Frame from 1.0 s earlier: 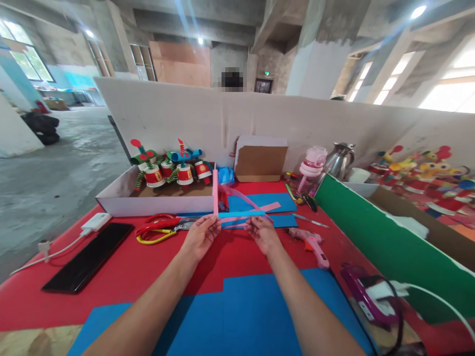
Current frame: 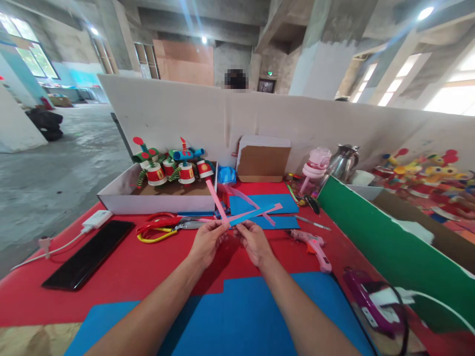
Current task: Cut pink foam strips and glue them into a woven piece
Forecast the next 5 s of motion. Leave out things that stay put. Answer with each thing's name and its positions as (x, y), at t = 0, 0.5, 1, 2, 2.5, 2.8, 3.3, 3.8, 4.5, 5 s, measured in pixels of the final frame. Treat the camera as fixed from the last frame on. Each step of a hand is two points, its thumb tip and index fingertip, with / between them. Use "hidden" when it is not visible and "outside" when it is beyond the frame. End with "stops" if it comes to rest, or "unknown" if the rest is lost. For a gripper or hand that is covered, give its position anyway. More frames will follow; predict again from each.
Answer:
left hand: (234, 224)/(228, 225) (236, 227)/(232, 227) (235, 230)/(231, 225) (235, 226)/(228, 230) (235, 224)/(229, 230) (233, 225)/(224, 232) (234, 225)/(227, 233) (231, 224)/(222, 233) (234, 226)/(228, 233) (235, 225)/(227, 230)
right hand: (235, 223)/(236, 225) (231, 224)/(233, 226) (229, 227)/(231, 224) (232, 224)/(233, 226) (234, 221)/(235, 225) (228, 227)/(231, 231) (231, 224)/(230, 226) (260, 209)/(258, 212) (230, 225)/(231, 229) (229, 228)/(230, 232)

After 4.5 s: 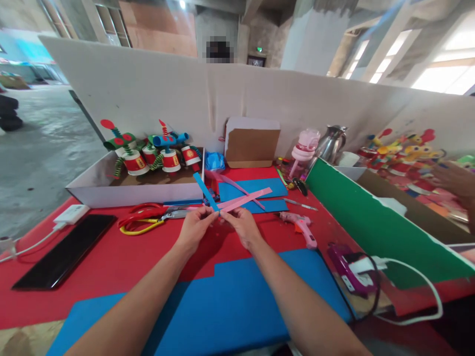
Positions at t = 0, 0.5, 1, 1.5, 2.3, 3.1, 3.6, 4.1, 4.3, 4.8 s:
pink and blue woven foam strips: (220, 211) (218, 213) (223, 221) (222, 220) (223, 211) stops
left hand: (222, 211)/(217, 219) (223, 211)/(216, 217) (197, 197)/(193, 202) (212, 204)/(212, 207) (225, 212)/(220, 218) (221, 210)/(215, 216) stops

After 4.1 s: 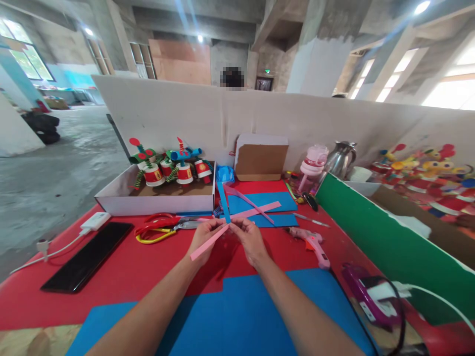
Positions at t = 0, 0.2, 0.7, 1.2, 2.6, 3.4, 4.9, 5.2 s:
right hand: (229, 224)/(230, 222) (227, 224)/(230, 226) (228, 225)/(234, 227) (225, 226)/(231, 230) (224, 227)/(226, 235) (225, 230)/(230, 240) (228, 223)/(227, 229) (229, 222)/(229, 226)

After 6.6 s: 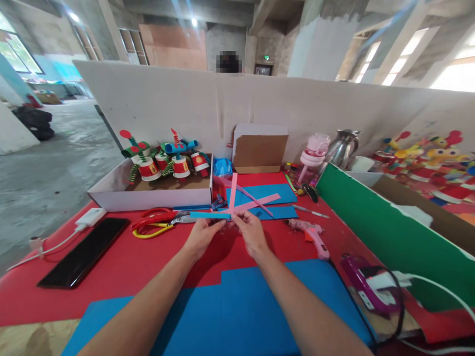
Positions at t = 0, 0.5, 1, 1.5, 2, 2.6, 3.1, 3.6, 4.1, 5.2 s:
left hand: (231, 220)/(229, 221) (230, 217)/(222, 224) (227, 216)/(219, 222) (229, 215)/(222, 220) (230, 216)/(223, 220) (229, 218)/(223, 222) (229, 219)/(226, 222) (227, 214)/(223, 218) (229, 216)/(224, 221) (229, 217)/(224, 222)

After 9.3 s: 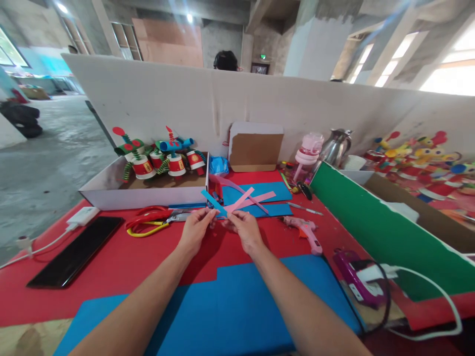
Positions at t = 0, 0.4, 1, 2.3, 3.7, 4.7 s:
left hand: (219, 208)/(219, 215) (226, 214)/(220, 221) (227, 216)/(223, 222) (226, 219)/(221, 220) (224, 215)/(221, 220) (228, 218)/(223, 213)

